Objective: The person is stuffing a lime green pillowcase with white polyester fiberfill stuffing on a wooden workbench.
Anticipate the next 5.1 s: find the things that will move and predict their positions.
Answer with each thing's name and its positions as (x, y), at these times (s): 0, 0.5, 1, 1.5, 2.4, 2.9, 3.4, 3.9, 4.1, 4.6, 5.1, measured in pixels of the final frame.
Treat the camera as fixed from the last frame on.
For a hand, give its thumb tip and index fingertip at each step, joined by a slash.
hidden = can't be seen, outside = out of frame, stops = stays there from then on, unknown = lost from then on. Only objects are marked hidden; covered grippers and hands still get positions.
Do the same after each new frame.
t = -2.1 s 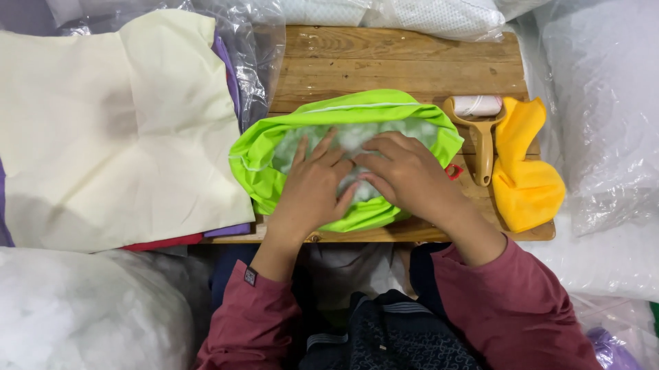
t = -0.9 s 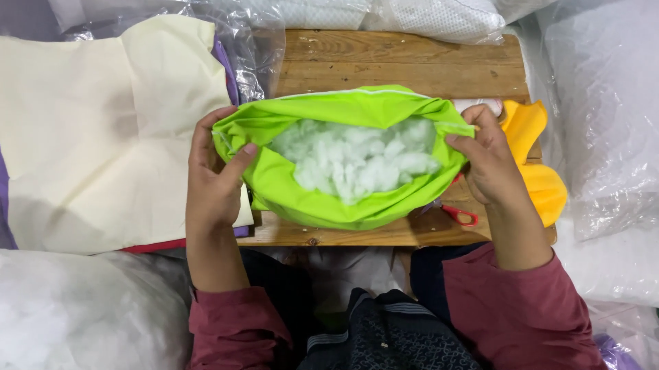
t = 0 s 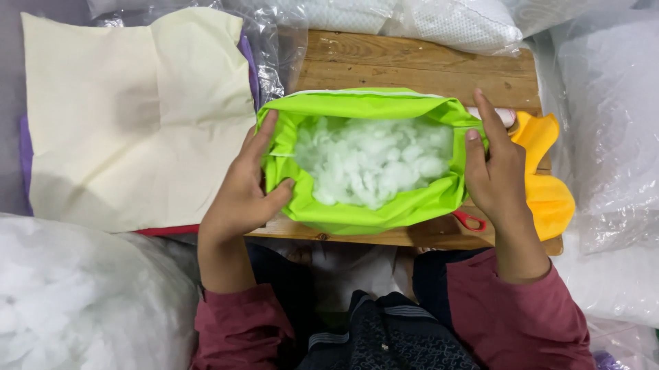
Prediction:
lime green pillowcase: (371, 161) (357, 154) stops
handful of white fiberfill: hidden hidden hidden (25, 344) (362, 151) (354, 133) (316, 129) (352, 152) (317, 139) (359, 155) (287, 138)
left hand: (285, 184)/(271, 111) (263, 165)/(226, 124) outside outside (369, 223)/(331, 71) (352, 138)/(356, 114) (326, 130)/(322, 111) (365, 151)/(366, 139) (341, 135)/(338, 120) (359, 155)/(359, 144) (307, 134)/(286, 127)
right hand: (480, 135)/(477, 91) (406, 175)/(405, 143) outside (63, 332)/(19, 359) (363, 156)/(381, 143) (386, 140)/(384, 128) (407, 119)/(397, 118) (372, 153)/(371, 135) (398, 130)/(394, 128) (369, 149)/(368, 129) (397, 124)/(399, 123)

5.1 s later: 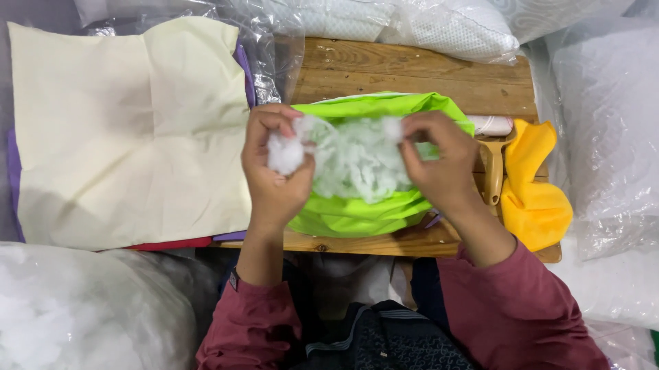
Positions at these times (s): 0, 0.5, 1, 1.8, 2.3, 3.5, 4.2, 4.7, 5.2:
lime green pillowcase: (362, 164) (362, 164) (362, 164) (362, 164) (362, 164) (362, 164) (362, 164) (355, 158) (348, 167)
handful of white fiberfill: (289, 151) (343, 162) (354, 157) (385, 133) (374, 141) hidden hidden hidden hidden
left hand: (310, 148)/(290, 142) (349, 171)/(354, 143) (337, 159)/(337, 159) (350, 171)/(364, 127) (343, 145)/(362, 138) (319, 178)/(339, 156) (315, 153)/(312, 157) (260, 127)/(256, 105) (234, 153)/(250, 135)
right hand: (400, 135)/(403, 134) (368, 180)/(385, 137) (401, 138)/(396, 142) (408, 136)/(400, 136) (407, 138)/(400, 141) (407, 164)/(404, 150) (437, 129)/(450, 101) (464, 115)/(458, 128) (513, 114)/(525, 154)

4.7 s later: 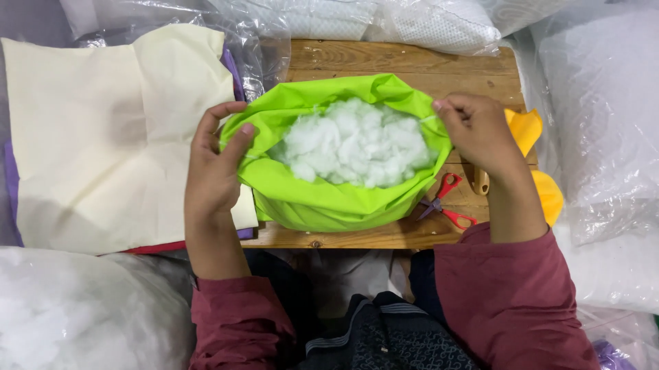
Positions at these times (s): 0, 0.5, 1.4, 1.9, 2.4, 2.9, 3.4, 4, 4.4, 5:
lime green pillowcase: (340, 154) (332, 162) (352, 184) (350, 174) stops
handful of white fiberfill: hidden hidden hidden hidden hidden hidden outside (278, 218) (372, 155) (372, 157)
left hand: (243, 127)/(239, 106) (219, 154)/(233, 135) (263, 174)/(262, 123) (270, 162)/(245, 120) (270, 261)/(220, 254) outside outside outside/(83, 323) (381, 185)/(375, 130) (362, 161)/(372, 154)
right hand: (445, 107)/(440, 120) (490, 103)/(502, 141) (382, 151)/(373, 151) (397, 146)/(395, 125) (344, 213)/(335, 192) outside outside (291, 247)/(281, 245) (373, 190)/(353, 167) (384, 164)/(383, 156)

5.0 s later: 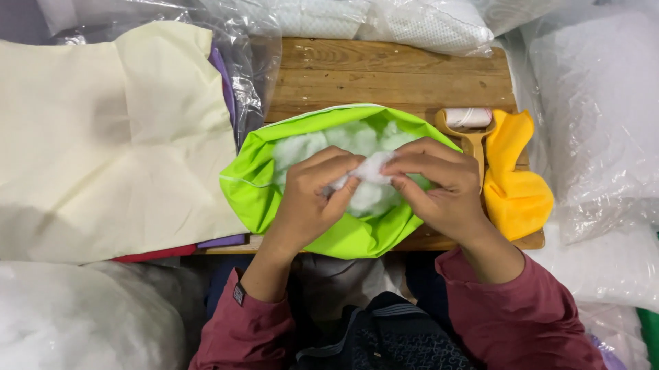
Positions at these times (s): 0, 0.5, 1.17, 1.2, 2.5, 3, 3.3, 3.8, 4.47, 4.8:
handful of white fiberfill: (369, 169) (362, 135) (349, 158) (348, 159) (342, 171) (340, 178) (344, 180) (317, 166) (334, 170) (268, 162)
left hand: (359, 173)/(369, 166) (332, 141)/(336, 139) (349, 157)/(356, 145) (351, 158)/(358, 147) (347, 178)/(362, 157) (355, 172)/(365, 175) (373, 170)/(379, 161) (351, 148)/(337, 129) (353, 155)/(347, 152) (291, 134)/(275, 132)
right hand: (381, 175)/(380, 167) (455, 117)/(452, 120) (407, 147)/(405, 137) (408, 147)/(410, 132) (383, 188)/(395, 149) (374, 177)/(372, 168) (390, 164)/(381, 168) (383, 169)/(377, 169) (400, 156)/(394, 161) (400, 153)/(395, 154)

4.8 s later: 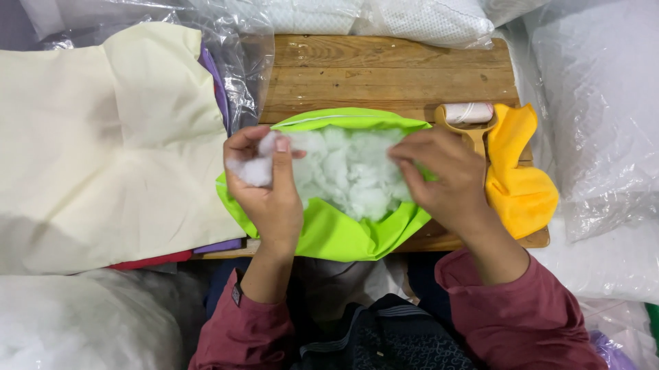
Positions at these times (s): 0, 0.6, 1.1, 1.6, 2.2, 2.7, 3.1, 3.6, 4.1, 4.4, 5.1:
lime green pillowcase: (342, 183) (342, 183) (342, 183) (342, 183) (342, 183) (342, 183) (344, 186) (346, 185) (341, 176) (351, 160) (348, 165)
handful of white fiberfill: (257, 168) (360, 178) (307, 167) (350, 173) (335, 174) (370, 166) hidden hidden hidden hidden hidden
left hand: (280, 138)/(264, 135) (371, 177)/(370, 155) (324, 155)/(290, 124) (351, 178)/(375, 151) (352, 161)/(368, 147) (333, 170)/(357, 148) (295, 209)/(299, 190) (233, 142)/(258, 122) (271, 160)/(253, 135) (219, 168)/(197, 125) (261, 169)/(238, 108)
right hand: (396, 153)/(391, 155) (362, 198)/(364, 166) (386, 153)/(381, 150) (395, 160)/(379, 165) (354, 197)/(375, 152) (378, 170)/(380, 159) (397, 205)/(385, 170) (375, 169)/(371, 157) (424, 151)/(426, 156) (519, 92)/(521, 100) (381, 210)/(375, 217)

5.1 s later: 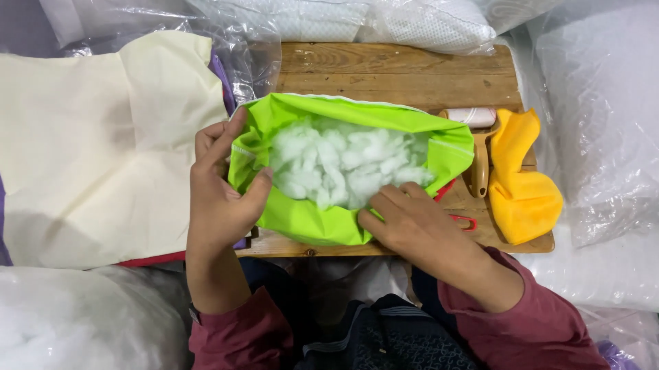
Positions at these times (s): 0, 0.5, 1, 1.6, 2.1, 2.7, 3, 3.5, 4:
lime green pillowcase: (348, 168) (353, 180) stops
left hand: (264, 170)/(243, 111) (264, 172)/(259, 126) (292, 201)/(261, 131) (174, 302)/(133, 308) outside outside outside outside outside
right hand: (381, 212)/(374, 218) (388, 182)/(380, 178) (374, 202)/(376, 154) (280, 297)/(278, 276) (72, 347)/outside outside outside outside outside

